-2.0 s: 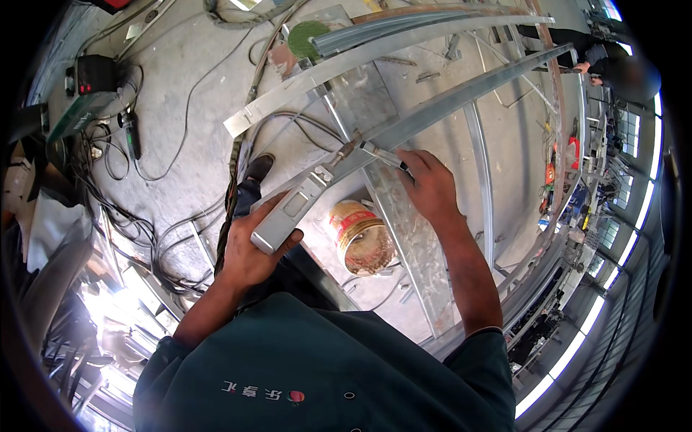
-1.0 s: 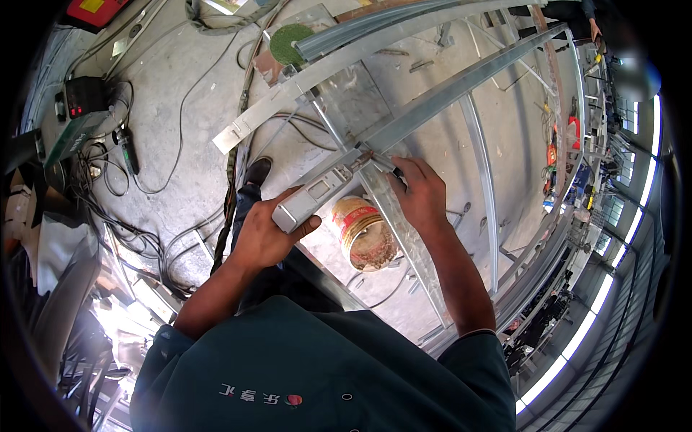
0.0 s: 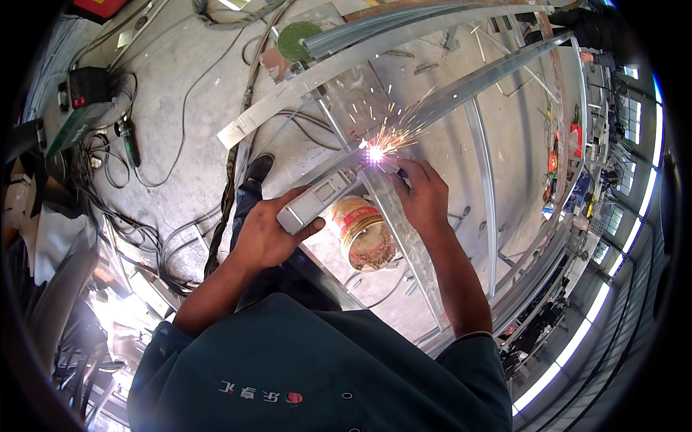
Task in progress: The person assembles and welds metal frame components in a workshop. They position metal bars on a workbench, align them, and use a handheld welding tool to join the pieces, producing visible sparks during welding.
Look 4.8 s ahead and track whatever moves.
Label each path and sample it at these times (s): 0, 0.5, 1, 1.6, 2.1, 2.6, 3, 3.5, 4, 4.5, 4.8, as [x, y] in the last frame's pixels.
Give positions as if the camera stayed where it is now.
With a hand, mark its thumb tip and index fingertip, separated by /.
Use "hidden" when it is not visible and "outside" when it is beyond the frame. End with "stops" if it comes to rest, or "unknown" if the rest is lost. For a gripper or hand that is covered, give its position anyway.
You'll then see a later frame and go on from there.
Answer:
silver handheld welding gun: [319, 197] [313, 210] [289, 208] [255, 205] [200, 235] [195, 252] [249, 251] [282, 240] [279, 247] [261, 229] [233, 250]
T-shaped metal tube piece: [385, 164] [386, 166] [380, 168] hidden hidden hidden hidden hidden hidden [314, 197] [331, 225]
left hand: [323, 224]/[311, 189] [316, 237]/[306, 196] [298, 237]/[282, 196] [265, 234]/[248, 202] [213, 266]/[208, 244] [210, 267]/[204, 258] [254, 266]/[242, 254] [284, 260]/[274, 241] [278, 262]/[267, 244] [265, 267]/[252, 253] [245, 267]/[228, 252]
right hand: [397, 177]/[401, 161] [397, 178]/[401, 162] [394, 179]/[403, 161] [326, 242]/[333, 228] [312, 265]/[316, 256] [339, 219]/[343, 214] [345, 186]/[351, 181] [338, 175]/[343, 172] [342, 177]/[346, 175] [328, 203]/[329, 198] [349, 242]/[350, 236]

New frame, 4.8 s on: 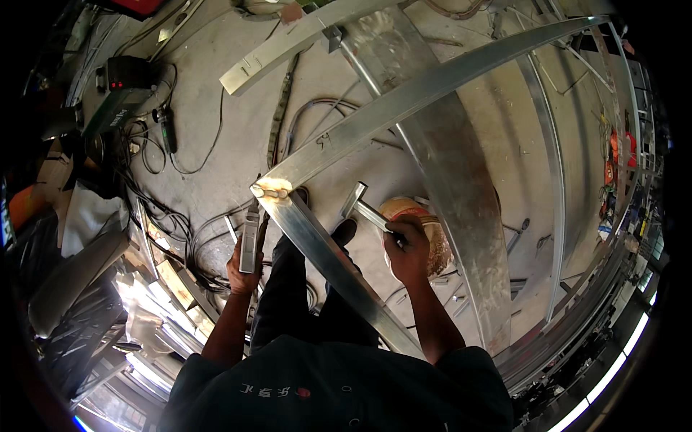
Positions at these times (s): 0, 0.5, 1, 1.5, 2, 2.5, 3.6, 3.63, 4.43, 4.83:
silver handheld welding gun: [251, 235] [164, 224] [158, 214] [410, 191] [401, 184] [398, 186] [399, 187] [398, 187] [401, 191] [387, 183]
T-shaped metal tube piece: [365, 208] [459, 154] [440, 159] stops
left hand: [262, 257]/[245, 238] [181, 254]/[178, 245] [178, 288]/[158, 222] [395, 236]/[392, 189] [393, 222]/[389, 181] [390, 222]/[386, 181] [392, 220]/[390, 185] [391, 220]/[390, 185] [397, 223]/[392, 190] [380, 224]/[377, 181]
right hand: [387, 232]/[389, 225] [462, 201]/[469, 195] [448, 188]/[459, 180] [444, 192]/[454, 186] stops

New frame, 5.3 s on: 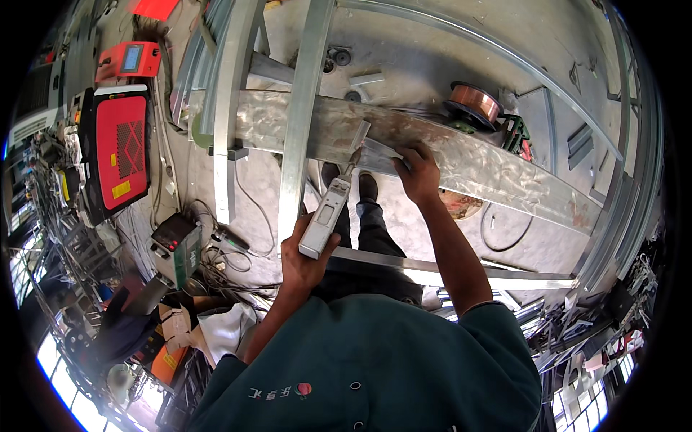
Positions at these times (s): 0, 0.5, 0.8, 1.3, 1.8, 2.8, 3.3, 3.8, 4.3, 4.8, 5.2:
silver handheld welding gun: [327, 214] [328, 212] [330, 211] [325, 218] [331, 213] [280, 215] [288, 219] [282, 223] [288, 225] [284, 223] [276, 224]
T-shaped metal tube piece: [373, 146] [374, 145] [375, 145] [371, 144] [370, 148] [376, 149] [388, 151] [392, 165] [389, 169] [394, 144] [404, 145]
left hand: [337, 237]/[320, 216] [337, 234]/[321, 214] [338, 233]/[323, 212] [334, 242]/[316, 219] [341, 236]/[323, 213] [297, 239]/[280, 221] [305, 243]/[286, 223] [300, 246]/[282, 227] [306, 248]/[288, 227] [301, 245]/[283, 226] [292, 248]/[275, 233]
right hand: [397, 162]/[401, 152] [397, 162]/[400, 151] [397, 160]/[400, 150] [393, 166]/[400, 154] [381, 175]/[389, 165] [395, 171]/[400, 160] [411, 164]/[409, 160] [414, 164]/[420, 148] [412, 169]/[410, 151] [413, 159]/[414, 147] [419, 164]/[424, 152]

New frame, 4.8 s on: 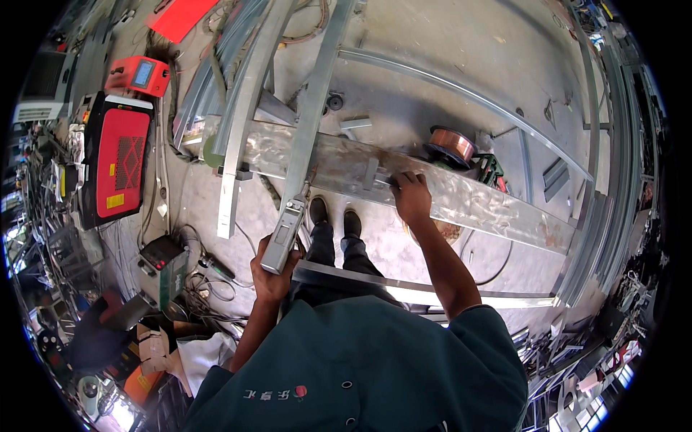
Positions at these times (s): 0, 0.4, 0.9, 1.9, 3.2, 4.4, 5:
silver handheld welding gun: [284, 233] [277, 236] [216, 211] [215, 343] [215, 334] [186, 364] [125, 378]
T-shaped metal tube piece: [378, 176] [387, 176] [393, 197] stops
large rectangular steel frame: [481, 95] [481, 95] [481, 95] [486, 180] [460, 209] [444, 207] [444, 207]
left hand: [298, 252]/[283, 236] [290, 256]/[276, 243] [235, 228]/[224, 221] [225, 320]/[218, 311] [228, 321]/[221, 315] [207, 355]/[198, 355] [137, 361]/[119, 360]
right hand: [394, 189]/[395, 178] [399, 191]/[403, 181] [411, 202]/[418, 191] [375, 312]/[383, 313] [369, 327]/[376, 328] [429, 219]/[448, 186] [448, 215]/[448, 183]

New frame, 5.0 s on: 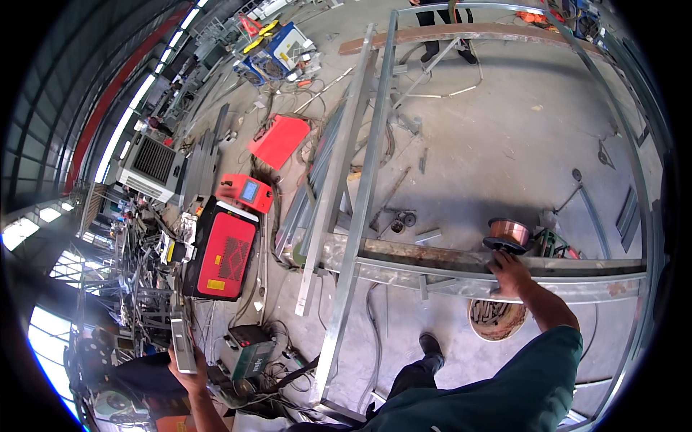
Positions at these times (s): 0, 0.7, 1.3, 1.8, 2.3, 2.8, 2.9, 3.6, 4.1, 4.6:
silver handheld welding gun: [182, 337] [257, 281] [298, 241] [337, 198] [345, 201] stops
left hand: [194, 350]/[181, 342] [268, 295]/[252, 281] [312, 264]/[298, 248] [351, 214]/[340, 205] [352, 231]/[343, 218] [382, 287]/[379, 273] [413, 300]/[411, 281] [427, 306]/[432, 281] [367, 370]/[364, 368] [386, 395]/[388, 390]
right hand: [495, 295]/[490, 266] [496, 284]/[491, 264] [502, 286]/[495, 267] [507, 290]/[500, 268] [500, 287]/[507, 264] [454, 301]/[452, 285] [454, 297]/[451, 285] [508, 313]/[518, 309] [516, 367]/[518, 364] [493, 412]/[496, 407]

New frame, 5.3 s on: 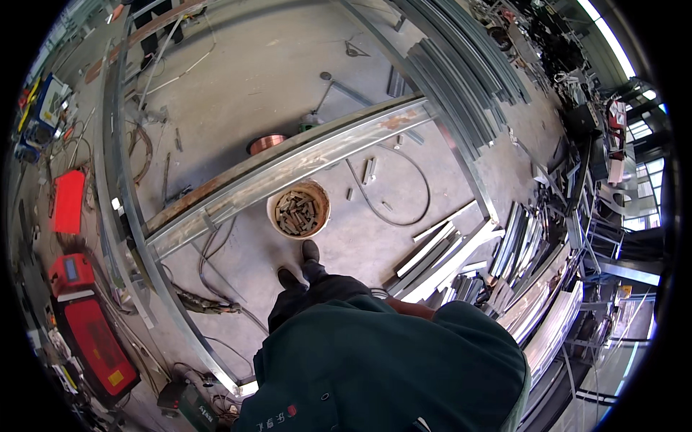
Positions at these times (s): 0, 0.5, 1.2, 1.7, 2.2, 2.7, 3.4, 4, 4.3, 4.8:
left hand: [269, 329]/[267, 326] [266, 328]/[264, 326] [281, 341]/[279, 339] [250, 308]/[244, 307] [243, 320]/[241, 319] [214, 310]/[214, 312] [263, 275]/[252, 272] [257, 300]/[266, 301] [257, 298]/[258, 297] [234, 302]/[233, 301]

